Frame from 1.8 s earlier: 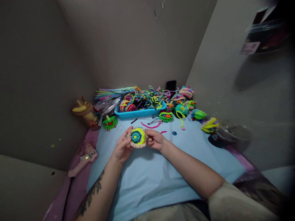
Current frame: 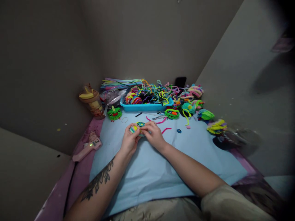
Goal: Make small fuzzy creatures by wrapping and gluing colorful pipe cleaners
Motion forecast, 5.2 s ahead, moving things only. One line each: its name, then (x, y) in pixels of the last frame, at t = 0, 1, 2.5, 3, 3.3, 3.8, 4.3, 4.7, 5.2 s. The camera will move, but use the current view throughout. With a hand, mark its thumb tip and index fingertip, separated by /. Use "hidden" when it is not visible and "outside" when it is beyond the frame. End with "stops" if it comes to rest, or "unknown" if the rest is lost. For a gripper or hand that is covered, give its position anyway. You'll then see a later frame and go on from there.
left hand: (141, 129)/(135, 125) (139, 128)/(130, 124) (134, 125)/(128, 124) (137, 127)/(129, 125) (138, 127)/(130, 124) (137, 127)/(132, 127) (136, 126)/(134, 126) (132, 126)/(133, 125) (133, 125)/(134, 125)
right hand: (142, 130)/(140, 130) (143, 129)/(139, 129) (144, 128)/(144, 126) (145, 126)/(142, 126) (145, 125)/(143, 125) (144, 126)/(143, 124) (145, 124)/(144, 125) (144, 127)/(142, 127) (146, 127)/(143, 127)

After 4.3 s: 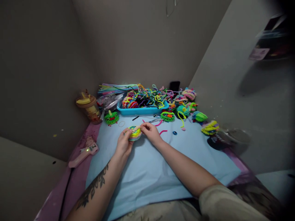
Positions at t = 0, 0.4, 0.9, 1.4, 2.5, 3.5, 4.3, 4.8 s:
right hand: (141, 127)/(141, 128) (141, 130)/(139, 130) (142, 131)/(140, 130) (144, 128)/(141, 127) (143, 129)/(140, 131) (141, 134)/(137, 134) (141, 134)/(142, 137) (142, 132)/(138, 127)

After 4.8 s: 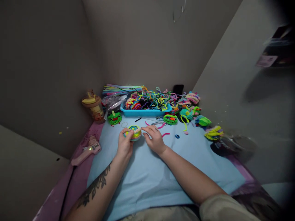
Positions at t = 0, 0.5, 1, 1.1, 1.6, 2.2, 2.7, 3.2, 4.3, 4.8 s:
round multicolored pipe cleaner creature: (134, 133) (135, 133) (136, 133) (136, 133) (135, 133) (135, 134) (136, 134) (136, 135) (119, 131) hidden
pink hot glue gun: (88, 150) (88, 150) (88, 150) (88, 150) (88, 150) (88, 150) (88, 150) (88, 150) (87, 148) (107, 140)
left hand: (134, 131)/(130, 129) (137, 134)/(131, 128) (140, 135)/(129, 127) (141, 134)/(129, 127) (140, 132)/(128, 127) (135, 130)/(127, 128) (134, 131)/(129, 129) (136, 131)/(127, 128) (120, 128)/(111, 127) unknown
right hand: (145, 134)/(141, 129) (142, 133)/(138, 132) (143, 132)/(141, 132) (142, 132)/(140, 132) (142, 133)/(139, 134) (144, 131)/(142, 128) (145, 130)/(143, 128) (145, 131)/(143, 130) (71, 160)/(70, 159) unknown

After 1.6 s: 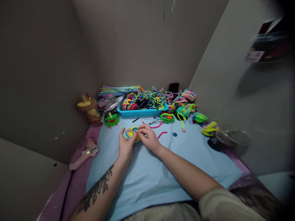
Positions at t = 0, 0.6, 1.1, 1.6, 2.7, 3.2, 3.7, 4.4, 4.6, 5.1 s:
round multicolored pipe cleaner creature: (132, 134) (133, 135) (133, 135) (133, 136) (116, 132) hidden hidden (128, 141) (127, 141) (125, 147)
pink hot glue gun: (86, 155) (86, 155) (86, 155) (86, 155) (84, 152) (104, 142) (127, 132) (144, 141) (144, 139) (142, 141)
left hand: (137, 133)/(126, 128) (132, 131)/(124, 130) (131, 131)/(126, 131) (133, 132)/(125, 129) (117, 130)/(108, 129) unknown
right hand: (139, 133)/(136, 134) (141, 132)/(139, 129) (142, 130)/(140, 129) (142, 132)/(140, 130) (68, 165)/(67, 164) unknown

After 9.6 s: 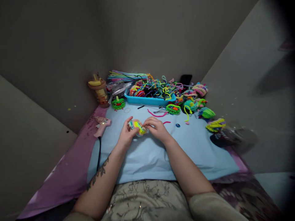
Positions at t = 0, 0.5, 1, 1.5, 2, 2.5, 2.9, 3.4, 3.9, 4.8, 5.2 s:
round multicolored pipe cleaner creature: (138, 127) (137, 128) (137, 128) (136, 127) (135, 126) (135, 126) (135, 126) (137, 124) (137, 124) (142, 113) (146, 106)
left hand: (139, 128)/(133, 117) (139, 128)/(133, 117) (139, 128)/(133, 117) (140, 128)/(132, 117) (140, 128)/(131, 117) (139, 127)/(131, 117) (139, 127)/(131, 117) (139, 126)/(132, 118) (140, 128)/(132, 118) (146, 115)/(142, 109) (150, 109)/(145, 103)
right hand: (145, 125)/(142, 127) (145, 127)/(141, 128) (144, 128)/(141, 129) (144, 128)/(141, 129) (143, 128)/(141, 129) (143, 128)/(141, 129) (143, 128)/(140, 129) (143, 127)/(141, 127) (142, 127)/(139, 127) (146, 116)/(146, 116) (150, 110)/(149, 110)

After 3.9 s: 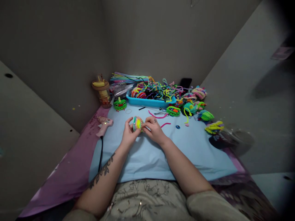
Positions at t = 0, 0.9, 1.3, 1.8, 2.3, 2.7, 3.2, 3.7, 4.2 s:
round multicolored pipe cleaner creature: (138, 124) (144, 114) (148, 107) (145, 109) stops
left hand: (142, 129)/(133, 119) (148, 116)/(144, 110) (151, 110)/(147, 105) (147, 110)/(142, 107) (147, 110)/(142, 107) (148, 111)/(142, 107) (148, 112)/(141, 106) stops
right hand: (144, 128)/(141, 127) (148, 117)/(147, 117) (152, 112)/(150, 111) stops

